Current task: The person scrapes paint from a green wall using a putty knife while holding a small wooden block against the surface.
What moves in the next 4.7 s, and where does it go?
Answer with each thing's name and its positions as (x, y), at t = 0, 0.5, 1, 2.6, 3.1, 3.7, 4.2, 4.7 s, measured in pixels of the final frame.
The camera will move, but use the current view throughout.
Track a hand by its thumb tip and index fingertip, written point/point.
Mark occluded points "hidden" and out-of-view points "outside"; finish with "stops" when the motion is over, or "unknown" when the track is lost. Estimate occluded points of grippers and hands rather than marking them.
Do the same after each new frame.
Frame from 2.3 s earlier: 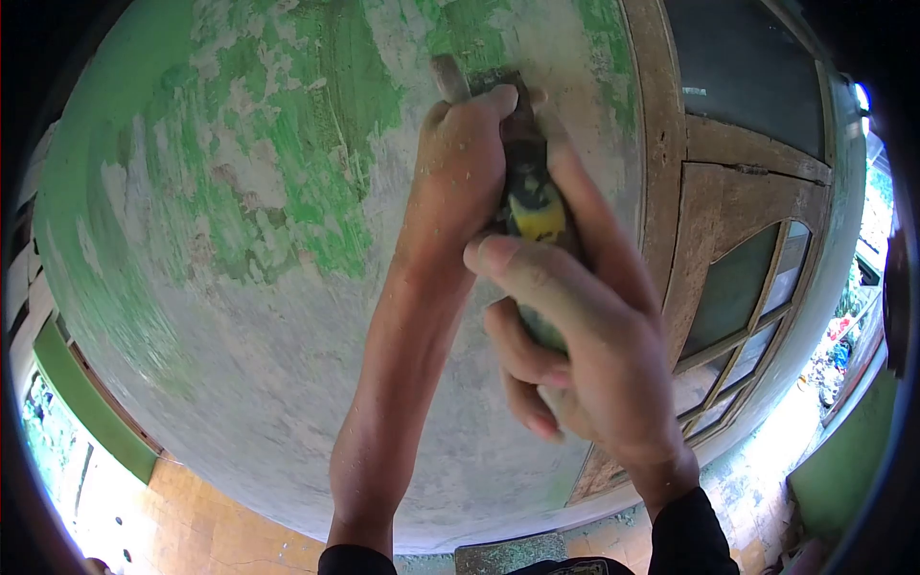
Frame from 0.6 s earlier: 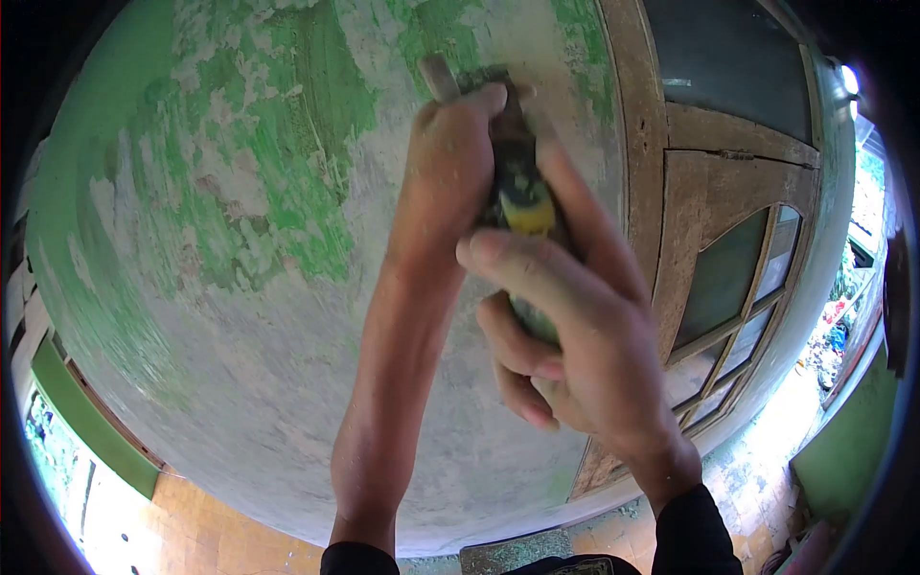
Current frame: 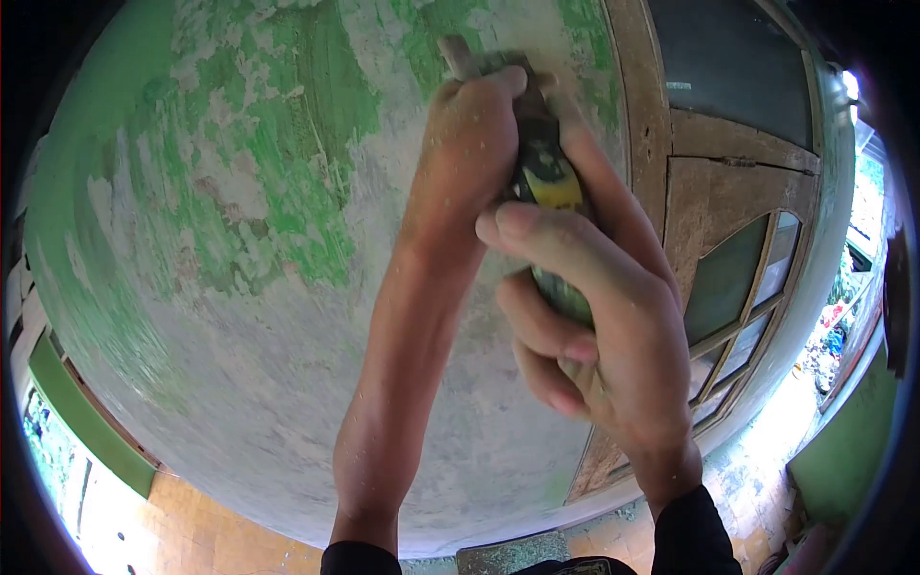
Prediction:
putty knife with green and yellow handle: (546, 175) (548, 203) (552, 168) hidden (541, 515) (442, 248) (395, 245) (403, 239)
small narrow wooden block: (460, 60) (461, 86) (457, 58) hidden (431, 529) (360, 487) (346, 496) (349, 497)
left hand: (507, 85)/(538, 112) (511, 101)/(543, 118) (507, 81)/(538, 106) outside (436, 528)/(431, 524) (360, 474)/(320, 450) (355, 483)/(324, 454) (361, 484)/(325, 454)
right hand: (522, 248)/(518, 144) (528, 264)/(526, 159) (525, 233)/(506, 152) (586, 513)/(592, 520) (544, 527)/(534, 515) (469, 270)/(394, 195) (411, 245)/(342, 182) (419, 244)/(353, 178)

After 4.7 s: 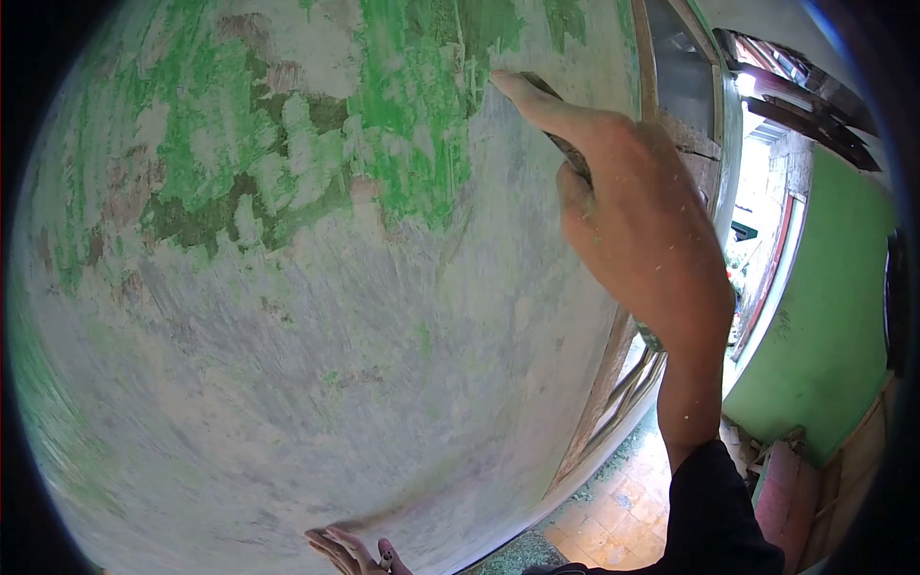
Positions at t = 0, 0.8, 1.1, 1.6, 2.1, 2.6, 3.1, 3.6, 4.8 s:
putty knife with green and yellow handle: (575, 158) (553, 170) (560, 170) (554, 189) (551, 193) (554, 176) (554, 185) (548, 178) (547, 176)
small narrow wooden block: (385, 563) (399, 536) (392, 539) (389, 538) (392, 537) (398, 538) (402, 538) (402, 539) (411, 543)
left hand: (387, 542)/(331, 522) (394, 500)/(342, 460) (386, 504)/(341, 462) (381, 511)/(338, 466) (383, 512)/(338, 469) (397, 502)/(341, 462) (403, 502)/(343, 464) (403, 507)/(346, 466) (404, 520)/(348, 473)
right hand: (582, 168)/(519, 81) (569, 166)/(512, 86) (571, 165)/(515, 78) (573, 210)/(508, 116) (572, 216)/(510, 121) (574, 210)/(523, 126) (546, 232)/(524, 136) (547, 215)/(535, 153) (546, 224)/(537, 181)

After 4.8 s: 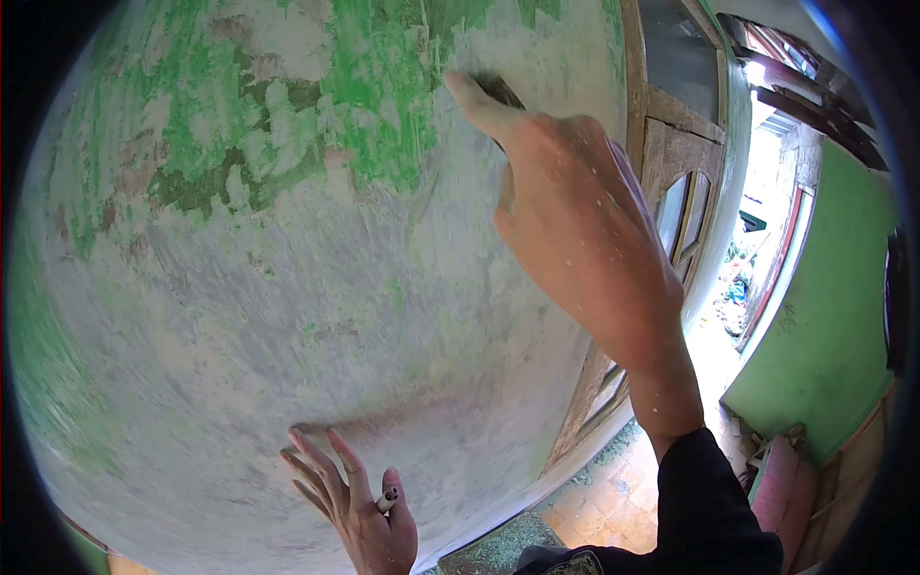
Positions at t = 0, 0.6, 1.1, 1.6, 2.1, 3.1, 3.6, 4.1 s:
putty knife with green and yellow handle: (509, 137) (547, 486) (513, 489) (496, 488) (454, 469) (475, 182) (464, 164) (472, 183)
small narrow wooden block: (387, 502) (385, 502) (491, 534) (490, 514) (556, 411) (545, 438) stops
left hand: (383, 479)/(329, 427) (378, 481)/(343, 434) (485, 520)/(494, 515) (489, 493)/(500, 488) (482, 461)/(414, 460) (475, 193)/(449, 85) (474, 162)/(443, 76) (475, 177)/(448, 86)
right hand: (512, 183)/(497, 140) (548, 495)/(519, 475) (511, 494)/(496, 483) (547, 500)/(518, 468) (567, 422)/(545, 397) (561, 436)/(535, 420) stops

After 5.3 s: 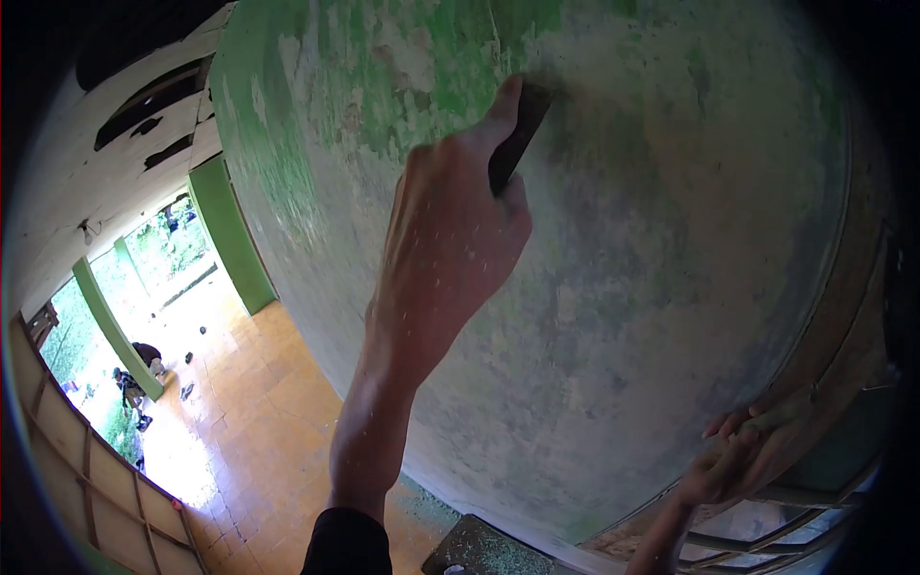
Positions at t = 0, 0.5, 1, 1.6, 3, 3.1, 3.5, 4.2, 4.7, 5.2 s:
putty knife with green and yellow handle: (502, 172) (500, 176) (495, 185) (510, 167) (517, 149) (517, 170) (501, 161) (500, 283) (488, 210) (508, 172)
small narrow wooden block: (776, 417) (773, 419) (772, 419) (765, 420) (761, 411) (764, 411) (762, 411) (753, 417) (750, 418) (745, 419)
left hand: (495, 186)/(511, 92) (494, 172)/(509, 83) (495, 176)/(510, 83) (503, 183)/(516, 88) (509, 164)/(512, 81) (507, 159)/(513, 77) (498, 168)/(505, 87) (507, 275)/(504, 186) (515, 201)/(481, 128) (534, 145)/(494, 100)

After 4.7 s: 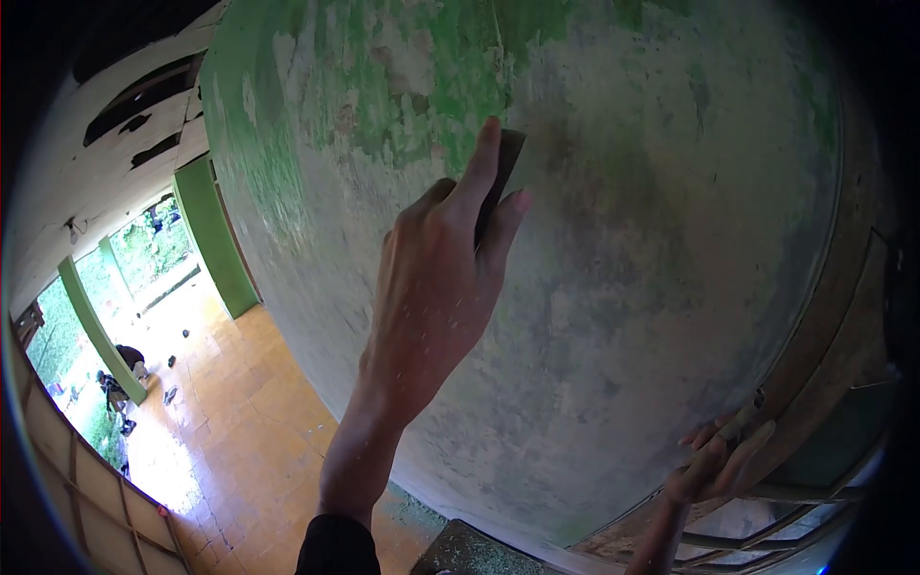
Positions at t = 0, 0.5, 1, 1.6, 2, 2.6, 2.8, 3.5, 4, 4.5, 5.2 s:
putty knife with green and yellow handle: (486, 216) (508, 178) (457, 132) (463, 97) (468, 106) (481, 77) (486, 100) (468, 110) (460, 69) (467, 114) (461, 100)
left hand: (514, 207)/(481, 134) (535, 152)/(495, 106) (496, 144)/(479, 95) (465, 151)/(498, 71) (469, 162)/(501, 82) (492, 143)/(516, 65) (487, 146)/(508, 67) (472, 160)/(497, 79) (466, 134)/(490, 55) (467, 165)/(497, 81) (460, 156)/(492, 75)

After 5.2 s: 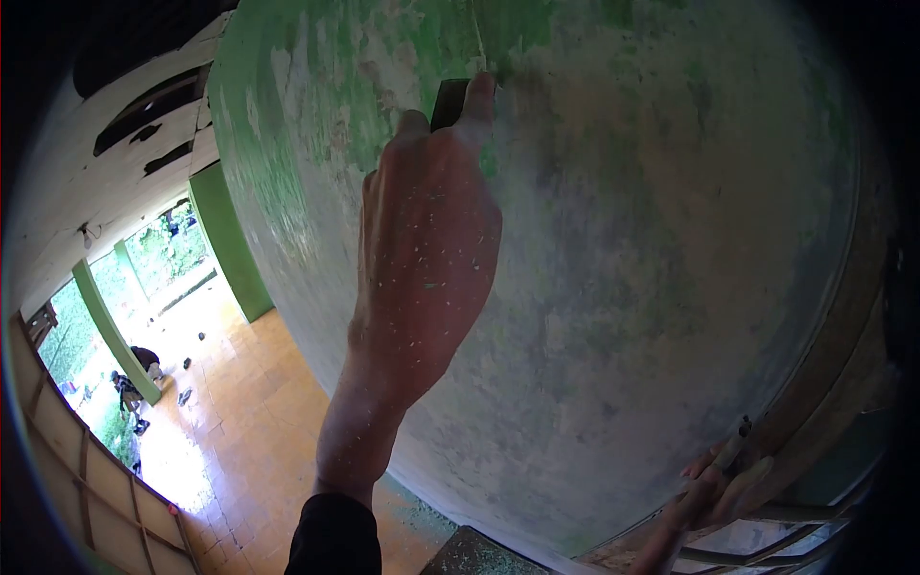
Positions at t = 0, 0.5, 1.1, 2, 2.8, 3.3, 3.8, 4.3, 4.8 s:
putty knife with green and yellow handle: (447, 115) (450, 94) (438, 340) (437, 491) (514, 452) (588, 185) (568, 171) (569, 130) (544, 161)
small narrow wooden block: (732, 447) (729, 449) (732, 448) (453, 522) (400, 403) (407, 360) (400, 364) stops
left hand: (449, 176)/(480, 85) (449, 161)/(481, 73) (454, 327)/(438, 270) (438, 464)/(462, 473) (413, 408)/(432, 400) (428, 370)/(437, 352) (420, 372)/(431, 356) stops
right hand: (716, 473)/(765, 443) (712, 477)/(770, 448) (711, 478)/(769, 447) (444, 510)/(448, 481) (503, 430)/(563, 369) (570, 212)/(553, 94) (564, 173)/(530, 67) (560, 155)/(549, 59) (553, 140)/(497, 46)

